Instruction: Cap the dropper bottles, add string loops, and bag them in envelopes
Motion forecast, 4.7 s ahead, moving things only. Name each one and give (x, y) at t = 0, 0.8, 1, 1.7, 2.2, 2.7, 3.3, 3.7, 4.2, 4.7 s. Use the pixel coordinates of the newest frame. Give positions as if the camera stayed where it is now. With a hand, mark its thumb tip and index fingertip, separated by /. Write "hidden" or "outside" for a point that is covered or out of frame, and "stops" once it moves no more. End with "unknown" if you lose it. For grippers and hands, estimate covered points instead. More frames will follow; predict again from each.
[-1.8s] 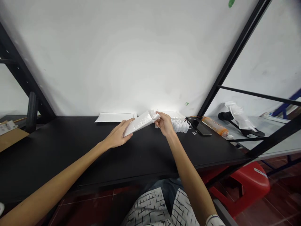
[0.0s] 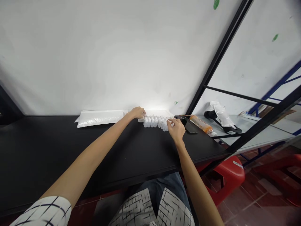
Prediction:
white padded envelope: (157, 112) (136, 92) (119, 114) (105, 137) (106, 140) stops
small dropper bottle with string loop: hidden (167, 128) (167, 127) (142, 126) (137, 132) hidden hidden hidden hidden hidden
small dropper bottle with string loop: hidden hidden hidden hidden hidden (167, 127) (166, 126) (164, 124) (145, 130) (138, 131)
left hand: (143, 117)/(145, 114) (117, 95)/(119, 95) (93, 114)/(97, 113) (127, 142)/(129, 128) (128, 139)/(129, 130) stops
right hand: (169, 121)/(168, 120) (169, 122)/(167, 123) (168, 123)/(167, 123) (147, 122)/(149, 123) (141, 131)/(141, 132) (167, 119)/(167, 117) (165, 121)/(166, 118) (164, 121)/(164, 122) (149, 127)/(151, 127) (141, 129)/(142, 130)

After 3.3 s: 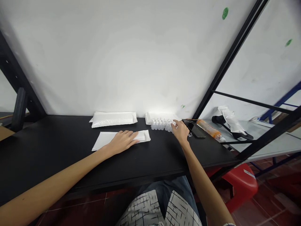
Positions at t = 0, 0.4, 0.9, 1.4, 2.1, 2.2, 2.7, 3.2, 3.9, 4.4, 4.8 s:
white padded envelope: (122, 139) (121, 139) (122, 139) (122, 139) (121, 139) (121, 139) (122, 137) (121, 136) (113, 116) (117, 113) (119, 116)
small dropper bottle with string loop: (173, 129) (172, 127) (154, 131) (148, 132) hidden hidden hidden hidden hidden hidden hidden
small dropper bottle with string loop: hidden hidden hidden hidden (180, 130) (181, 129) (179, 130) (146, 131) hidden hidden hidden
left hand: (138, 140)/(137, 133) (138, 140)/(137, 134) (138, 140)/(138, 133) (138, 138)/(138, 132) (138, 147)/(138, 134) (138, 147)/(137, 134) (137, 139)/(138, 131) (137, 136)/(137, 126) (122, 115)/(121, 103) (127, 114)/(128, 107) (131, 117)/(128, 111)
right hand: (173, 124)/(173, 121) (172, 124)/(171, 125) (158, 129)/(159, 129) (150, 131)/(150, 132) (177, 121)/(176, 121) (181, 122)/(180, 121) (177, 122)/(176, 123) (145, 132)/(145, 132) (161, 129)/(160, 130) (160, 131)/(159, 134) (161, 134)/(159, 136)

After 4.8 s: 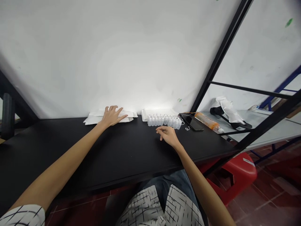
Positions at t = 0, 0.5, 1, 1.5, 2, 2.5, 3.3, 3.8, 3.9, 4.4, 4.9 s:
white padded envelope: (158, 112) (158, 112) (158, 113) (143, 95) (119, 133) (114, 137) (103, 135) (108, 137) (110, 137) stops
small dropper bottle with string loop: (150, 122) (150, 122) (152, 129) (153, 128) (152, 128) (145, 131) hidden hidden hidden hidden hidden
small dropper bottle with string loop: hidden hidden (144, 121) (144, 121) (144, 121) (144, 121) (142, 125) (141, 128) (141, 128) hidden hidden
left hand: (126, 114)/(123, 108) (148, 117)/(150, 113) (149, 112)/(149, 112) (127, 99)/(128, 98) (119, 141)/(121, 128) (130, 141)/(132, 131) (121, 133)/(123, 124) (127, 138)/(129, 130) (128, 139)/(130, 130) (129, 140)/(130, 131) (129, 142)/(130, 132)
right hand: (158, 130)/(156, 131) (159, 134)/(155, 134) (155, 132)/(156, 132) (155, 130)/(157, 131) (155, 130)/(155, 130) (146, 131)/(143, 130) (144, 123)/(142, 122) (141, 125)/(141, 121) (140, 127)/(141, 121) (136, 135)/(134, 136) (154, 117)/(153, 119)

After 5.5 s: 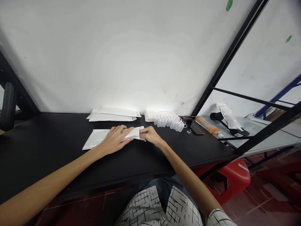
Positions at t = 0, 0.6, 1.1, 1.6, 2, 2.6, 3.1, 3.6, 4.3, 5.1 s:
white padded envelope: (113, 137) (111, 111) (117, 109) stops
white padded envelope: hidden (161, 114) (161, 114) (161, 114) (161, 114) (161, 113) (147, 103) (129, 131) (124, 136) (124, 136)
small dropper bottle with string loop: hidden hidden hidden hidden hidden hidden (182, 128) (180, 126) (154, 131) hidden
left hand: (132, 138)/(133, 128) (117, 110)/(115, 102) (127, 110)/(127, 102) (147, 113)/(148, 110) (153, 117)/(151, 115) (150, 111)/(150, 112) (128, 102)/(131, 105) (128, 140)/(129, 130) (138, 136)/(138, 130) (138, 137)/(141, 129)
right hand: (140, 135)/(139, 137) (156, 119)/(154, 120) (157, 124)/(155, 126) (163, 132)/(160, 133) (163, 136)/(160, 136) (170, 131)/(167, 131) (186, 125)/(186, 123) (181, 123)/(179, 123) (156, 128)/(156, 130) (184, 123)/(183, 123)

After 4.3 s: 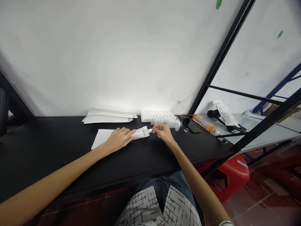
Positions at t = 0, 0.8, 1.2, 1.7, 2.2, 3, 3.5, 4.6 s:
white padded envelope: (120, 137) (120, 137) (121, 137) (121, 137) (119, 137) (119, 137) (119, 137) (114, 116)
small dropper bottle with string loop: (177, 127) (177, 127) (178, 127) (145, 134) hidden hidden hidden hidden
small dropper bottle with string loop: hidden hidden hidden hidden (169, 124) (165, 126) (150, 131) hidden
left hand: (134, 137)/(135, 131) (134, 138)/(137, 129) (134, 138)/(137, 129) (135, 139)/(138, 130) (135, 138)/(137, 130) (135, 138)/(137, 130) (135, 138)/(137, 130) (120, 116)/(119, 105)
right hand: (153, 128)/(153, 130) (180, 122)/(180, 122) (180, 125)/(180, 124) (147, 134)/(147, 134) (167, 120)/(167, 119) (169, 123)/(170, 124) (153, 128)/(154, 126) (152, 123)/(153, 126)

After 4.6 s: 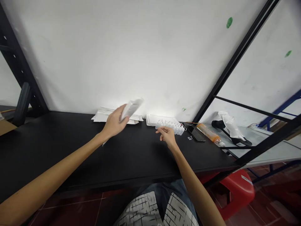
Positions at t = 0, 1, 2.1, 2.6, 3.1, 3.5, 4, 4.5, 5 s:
white padded envelope: (123, 117) (116, 124) (113, 129) stops
white padded envelope: (161, 117) (161, 117) (161, 117) (163, 115) (138, 127) (131, 142) (128, 143) stops
small dropper bottle with string loop: hidden hidden hidden hidden (162, 128) (161, 128) (157, 133) (152, 135) hidden
left hand: (129, 118)/(129, 107) (119, 131)/(120, 120) (155, 123)/(156, 120) (152, 115)/(152, 115) (119, 128)/(121, 129) (138, 154)/(142, 139) (143, 147)/(144, 139) (143, 142)/(143, 134) (143, 143)/(143, 136)
right hand: (158, 128)/(157, 130) (156, 130)/(156, 133) (164, 140)/(161, 141) (164, 139)/(162, 141) (167, 123)/(167, 121) (164, 124)/(162, 124) (162, 130)/(162, 130) (153, 132)/(151, 133) (166, 125)/(164, 123)

